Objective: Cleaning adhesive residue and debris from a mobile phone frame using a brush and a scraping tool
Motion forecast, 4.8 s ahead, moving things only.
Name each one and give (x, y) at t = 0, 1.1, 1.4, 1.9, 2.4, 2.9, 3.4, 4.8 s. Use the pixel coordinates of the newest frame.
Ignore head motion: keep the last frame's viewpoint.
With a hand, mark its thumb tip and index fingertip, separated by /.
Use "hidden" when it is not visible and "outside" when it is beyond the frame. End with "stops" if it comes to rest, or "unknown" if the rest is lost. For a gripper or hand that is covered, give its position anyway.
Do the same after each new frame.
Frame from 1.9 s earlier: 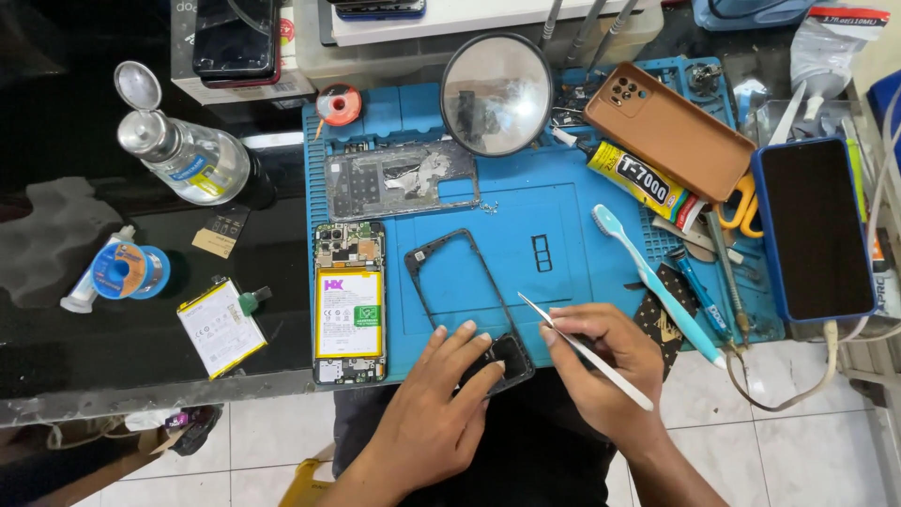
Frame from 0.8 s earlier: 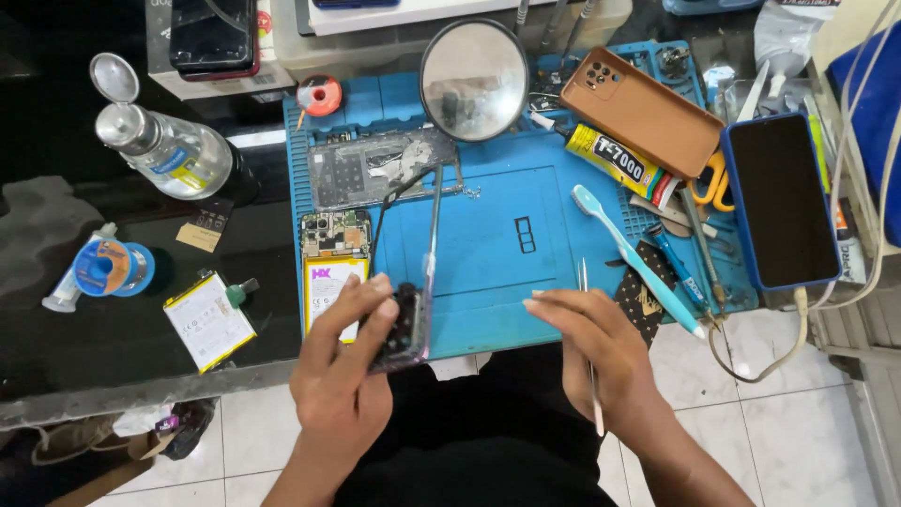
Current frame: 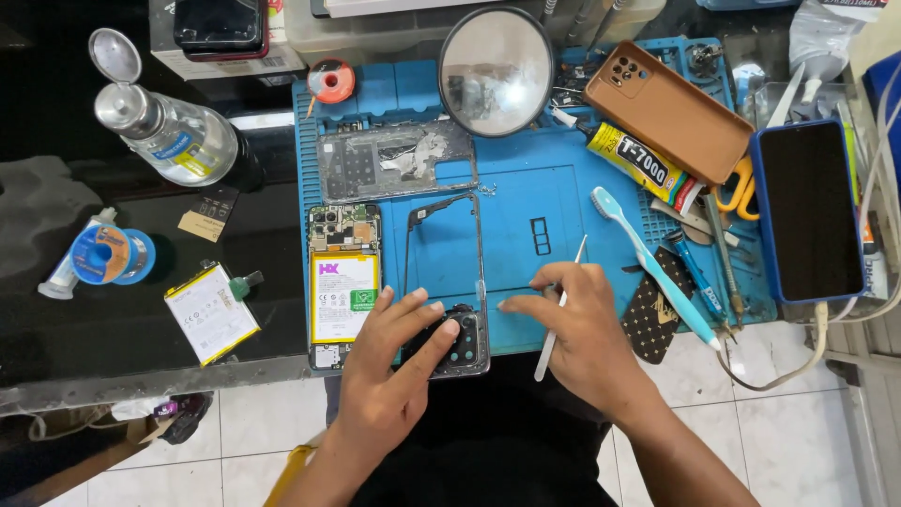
black phone frame: (446, 286) (467, 290) (467, 292) (466, 291) (466, 290) (464, 288) stops
metal tweezers: (560, 308) (569, 348) (563, 349) (554, 349) (557, 352) (558, 350) (545, 353) (567, 353)
left hand: (430, 350)/(445, 324) (520, 371)/(506, 309) (512, 360)/(504, 306) (486, 343)/(504, 308) (478, 349)/(504, 308) (514, 361)/(492, 285) (512, 356)/(490, 284) (518, 353)/(491, 290)
right hand: (559, 309)/(507, 304) (531, 325)/(546, 328) (524, 326)/(545, 331) (520, 323)/(536, 332) (524, 323)/(540, 336) (525, 323)/(547, 336) (515, 322)/(535, 341) (543, 326)/(523, 300)

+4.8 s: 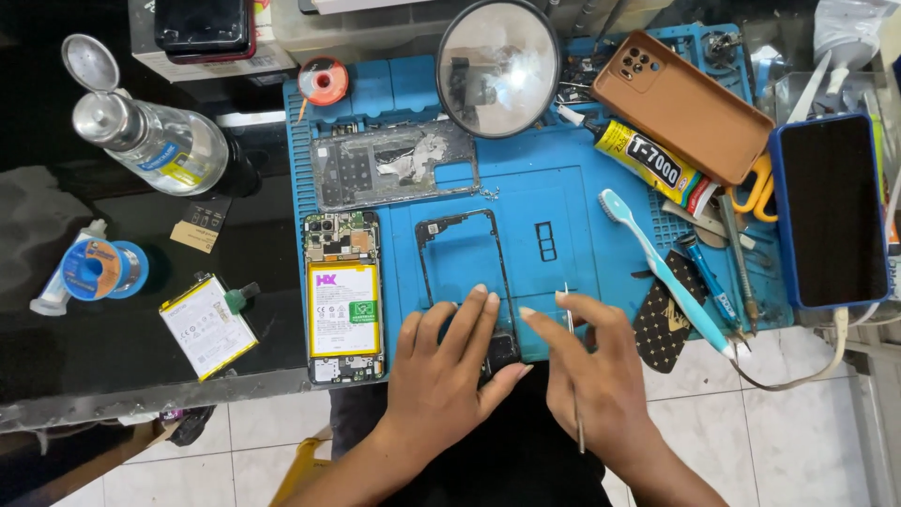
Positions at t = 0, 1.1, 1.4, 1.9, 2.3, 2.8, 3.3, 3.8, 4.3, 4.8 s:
metal tweezers: (574, 369) (559, 365) (559, 363) (552, 343) (550, 337) (561, 362) (549, 331) (564, 364) (555, 330) (557, 332)
left hand: (523, 366)/(495, 302) (521, 370)/(504, 333) stops
right hand: (549, 340)/(528, 314) (533, 351)/(508, 309) (528, 351)/(508, 305) (516, 340)/(500, 285) (541, 330)/(502, 280) (549, 351)/(510, 306) (549, 331)/(503, 272) (562, 356)/(512, 309) (524, 326)/(504, 276) (546, 326)/(504, 280)

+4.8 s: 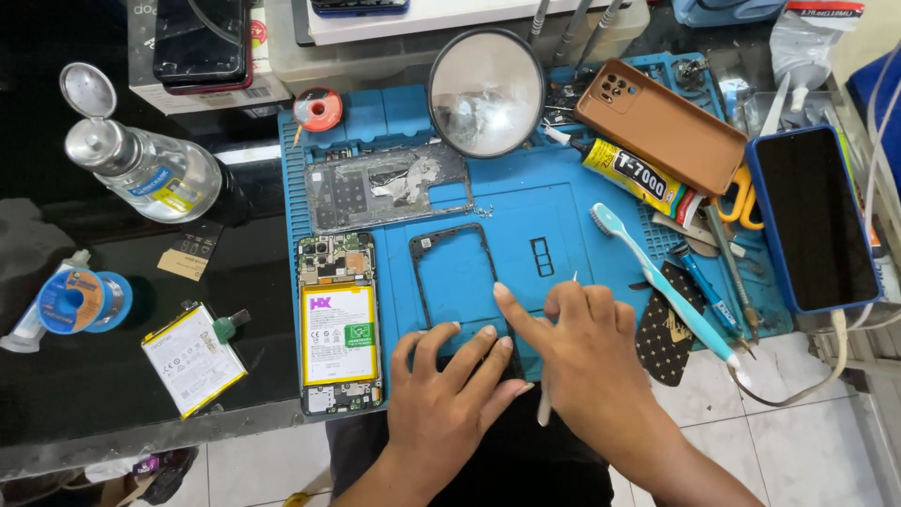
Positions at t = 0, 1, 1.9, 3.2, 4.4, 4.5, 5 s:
black phone frame: (462, 307) (465, 307) (483, 321) (524, 254) (476, 275) stops
metal tweezers: (559, 349) (584, 353) (657, 463) (703, 408) (628, 409) (615, 401) (592, 411)
left hand: (524, 379)/(505, 345) (528, 380)/(508, 346) (562, 439)/(531, 397) outside/(495, 498) (497, 371)/(470, 316) (498, 373)/(467, 316) (506, 366)/(488, 313)
right hand: (547, 344)/(502, 297) (574, 332)/(522, 294) (563, 403)/(555, 410) (623, 349)/(606, 337) (617, 375)/(577, 390) (562, 389)/(568, 374) (546, 379)/(563, 385)

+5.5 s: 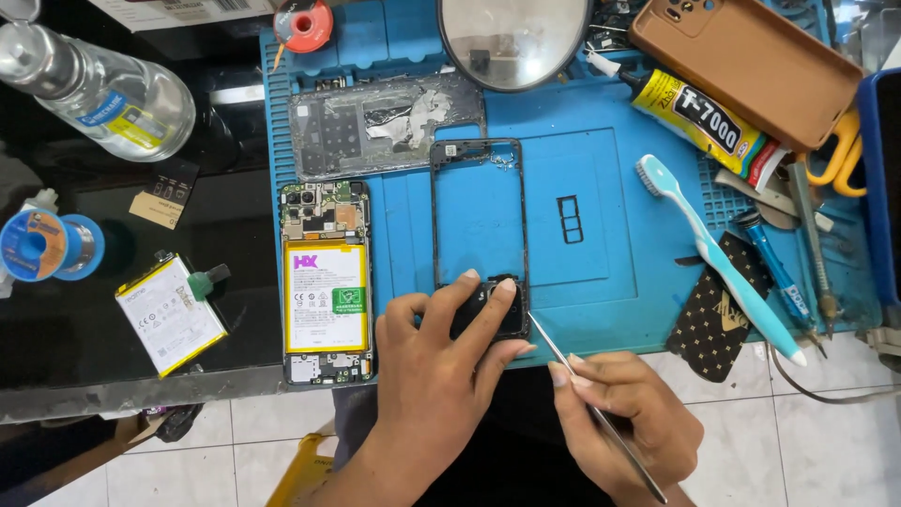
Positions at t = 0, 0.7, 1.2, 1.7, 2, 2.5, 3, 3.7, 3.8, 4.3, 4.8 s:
metal tweezers: (597, 407) (582, 404) (576, 407) (584, 391) (584, 381) (571, 370) (573, 370) (579, 371) (582, 378) (584, 391) (593, 388)
right hand: (554, 363)/(577, 390) (553, 357)/(571, 396) (540, 349)/(563, 394) (547, 345)/(570, 376) (550, 337)/(569, 358) (538, 328)/(558, 355) (537, 332)/(557, 354) (543, 333)/(560, 350) (546, 338)/(564, 357) (546, 354)/(567, 372) (557, 350)/(575, 369)

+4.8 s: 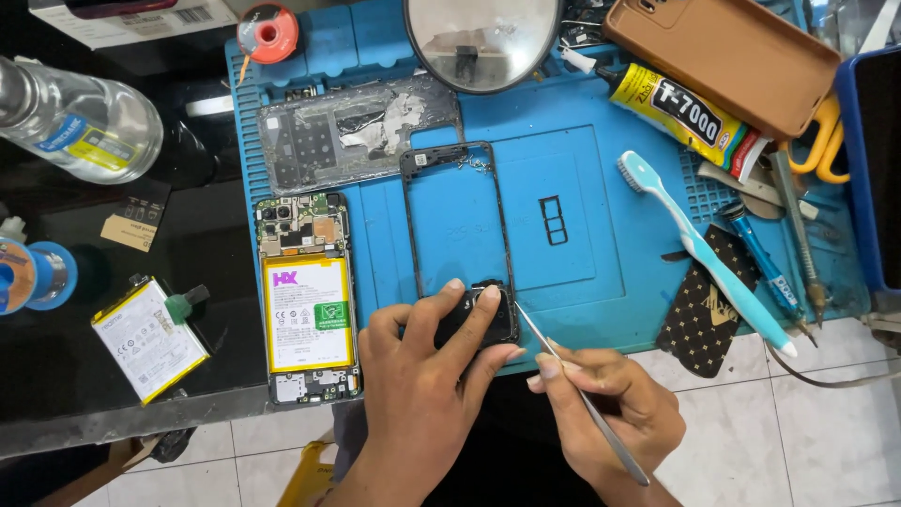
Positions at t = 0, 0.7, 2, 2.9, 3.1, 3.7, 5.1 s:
metal tweezers: (581, 393) (577, 391) (578, 380) (579, 375) (577, 373) (583, 362) (555, 329)
right hand: (544, 355)/(562, 374) (538, 356)/(560, 379) (535, 353)/(559, 375) (538, 348)/(560, 361) (533, 349)/(558, 364) (547, 337)/(568, 350) (519, 288)/(518, 282)

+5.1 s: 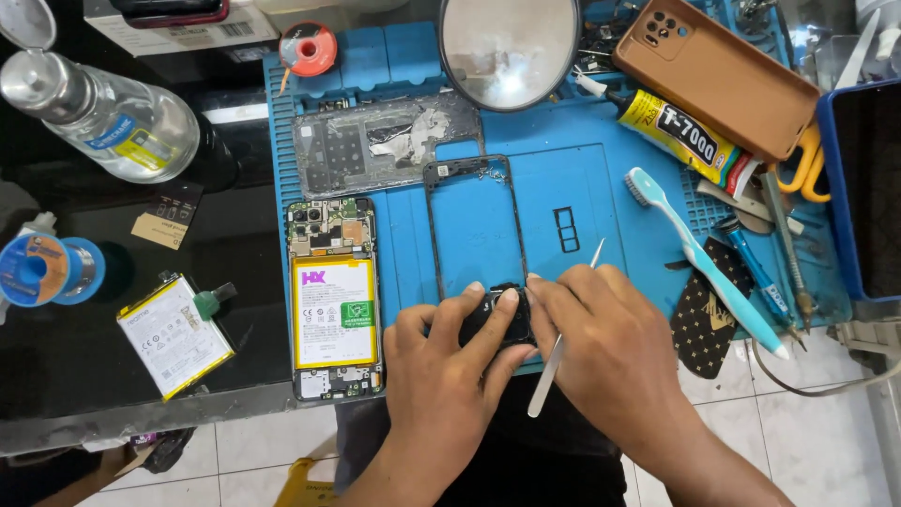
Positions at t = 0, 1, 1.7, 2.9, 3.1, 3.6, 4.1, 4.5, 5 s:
metal tweezers: (567, 328) (670, 364) (569, 371) (620, 423) (610, 409) (602, 402) (589, 399) (588, 395) (583, 393)
right hand: (534, 290)/(533, 285) (611, 311)/(617, 338) (543, 322)/(541, 305) (559, 368)/(584, 379) (549, 360)/(575, 371) (546, 353)/(571, 369) (542, 355)/(564, 374) (548, 350)/(567, 374) (543, 348)/(562, 372)

